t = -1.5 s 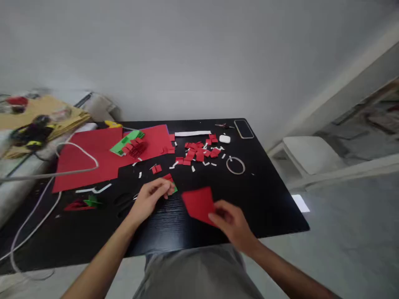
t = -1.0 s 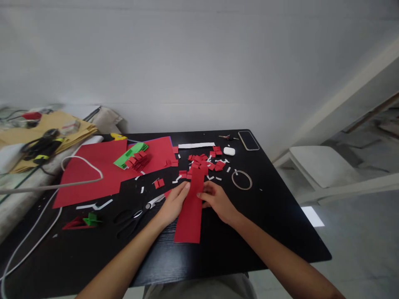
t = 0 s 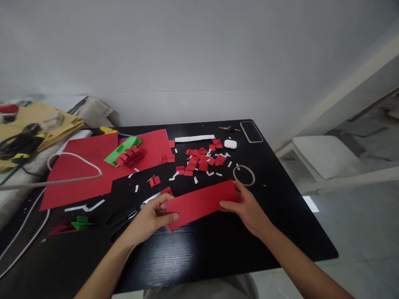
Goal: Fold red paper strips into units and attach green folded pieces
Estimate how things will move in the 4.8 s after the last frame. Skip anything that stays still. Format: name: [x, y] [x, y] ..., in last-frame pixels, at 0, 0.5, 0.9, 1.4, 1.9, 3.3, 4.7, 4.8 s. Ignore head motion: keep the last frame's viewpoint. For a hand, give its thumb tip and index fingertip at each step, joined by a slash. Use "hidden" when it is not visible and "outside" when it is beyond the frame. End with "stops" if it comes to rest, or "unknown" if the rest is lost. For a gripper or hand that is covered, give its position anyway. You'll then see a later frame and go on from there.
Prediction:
long red paper strip: [201, 203] [195, 179] [200, 206] [204, 212] [206, 218] [210, 226] [213, 224] [213, 223]
left hand: [181, 215]/[178, 208] [171, 175]/[172, 172] [173, 191]/[176, 199] [178, 190]/[179, 178] [191, 193]/[187, 198] [194, 200]/[191, 205] [190, 203]/[194, 198] [190, 203]/[194, 198]
right hand: [219, 201]/[221, 185] [216, 176]/[213, 171] [229, 198]/[224, 194] [187, 198]/[187, 199] [188, 197]/[189, 199] [193, 192]/[195, 195] [192, 197]/[194, 199] [192, 196]/[194, 199]

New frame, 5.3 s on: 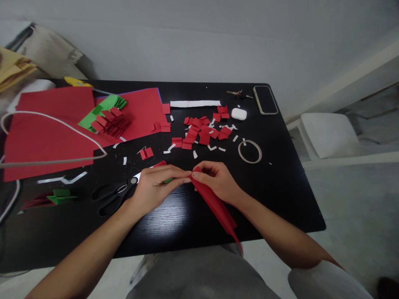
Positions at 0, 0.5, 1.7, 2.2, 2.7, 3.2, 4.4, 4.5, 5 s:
left hand: [189, 181]/[193, 176] [189, 181]/[194, 176] [187, 179]/[192, 176] [183, 169]/[184, 173] [187, 175]/[184, 180] [184, 174]/[182, 181] [184, 172]/[181, 178] [183, 171]/[180, 179] [186, 169]/[183, 175]

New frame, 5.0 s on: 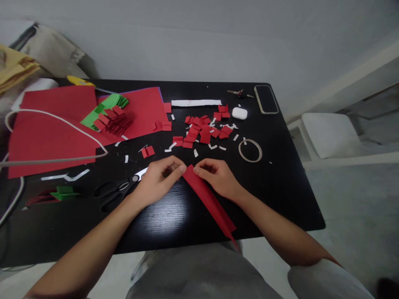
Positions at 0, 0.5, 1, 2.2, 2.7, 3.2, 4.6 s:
long red paper strip: [211, 202] [201, 200] [206, 199] [188, 181] [198, 171] [178, 162] [164, 207]
left hand: [187, 167]/[184, 173] [185, 165]/[182, 170] [186, 166]/[184, 169] [160, 175]/[155, 179] [202, 175]/[195, 177] [193, 135]/[187, 143] [188, 137]/[182, 147]
right hand: [193, 169]/[193, 173] [190, 177]/[192, 179] [188, 177]/[187, 179] [209, 188]/[209, 181] [202, 179]/[197, 170] [224, 104]/[227, 94] [201, 148]/[199, 128]

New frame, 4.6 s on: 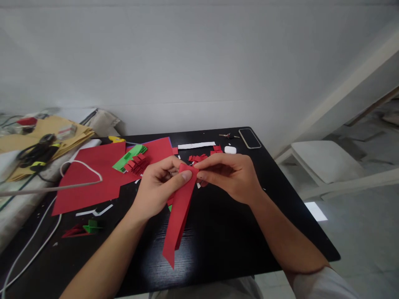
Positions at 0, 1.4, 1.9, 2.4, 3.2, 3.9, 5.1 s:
long red paper strip: [180, 211] [176, 213] [177, 207] [183, 210] [188, 205] [188, 204] [203, 175]
left hand: [191, 172]/[188, 177] [197, 179]/[191, 183] [194, 172]/[192, 175] [188, 167]/[188, 176] [190, 164]/[189, 171] [197, 172]/[195, 176] [199, 173]/[195, 180]
right hand: [197, 177]/[195, 167] [195, 185]/[194, 178] [193, 180]/[196, 177] [198, 171]/[202, 174] [201, 168]/[204, 172] [198, 169]/[201, 168] [228, 139]/[227, 143]

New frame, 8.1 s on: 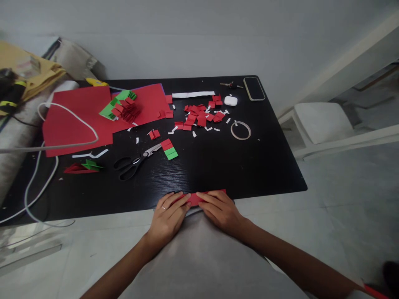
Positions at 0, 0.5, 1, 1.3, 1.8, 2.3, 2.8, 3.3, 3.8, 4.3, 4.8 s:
long red paper strip: [195, 199] [195, 198] [198, 198] [197, 195] [195, 175] stops
left hand: [185, 207]/[191, 205] [187, 206]/[190, 206] [187, 206]/[190, 206] [188, 206]/[191, 203] [194, 187]/[194, 180] [194, 191]/[190, 176] [184, 190]/[187, 176] [178, 194]/[176, 175] [193, 193]/[193, 176] [197, 193]/[196, 176] [203, 189]/[197, 169]
right hand: [204, 206]/[198, 204] [209, 204]/[205, 202] [224, 199]/[221, 197] [228, 197]/[224, 191] [203, 185]/[196, 178] [203, 185]/[196, 179] [203, 185]/[196, 179] [203, 184]/[197, 179] [202, 186]/[195, 173] [202, 185]/[195, 171] [213, 182]/[212, 168]

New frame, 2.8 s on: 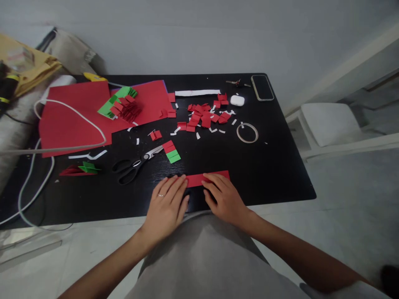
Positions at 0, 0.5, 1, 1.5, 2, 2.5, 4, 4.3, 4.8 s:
long red paper strip: [198, 179] [197, 180] [198, 179] [198, 179] [199, 178] [197, 179] [198, 181] [200, 175] [199, 143]
left hand: [187, 196]/[190, 181] [180, 200]/[179, 179] [196, 199]/[196, 180] [200, 198]/[199, 181] [206, 194]/[200, 173] [183, 198]/[176, 177] [174, 179]/[173, 169] [161, 163]/[160, 158] [204, 144]/[198, 142]
right hand: [207, 190]/[200, 184] [207, 190]/[201, 184] [205, 191]/[198, 178] [206, 190]/[198, 175] [217, 187]/[216, 172] [217, 187]/[215, 173] [205, 186]/[194, 176] [205, 180]/[204, 175] [203, 143]/[204, 139]

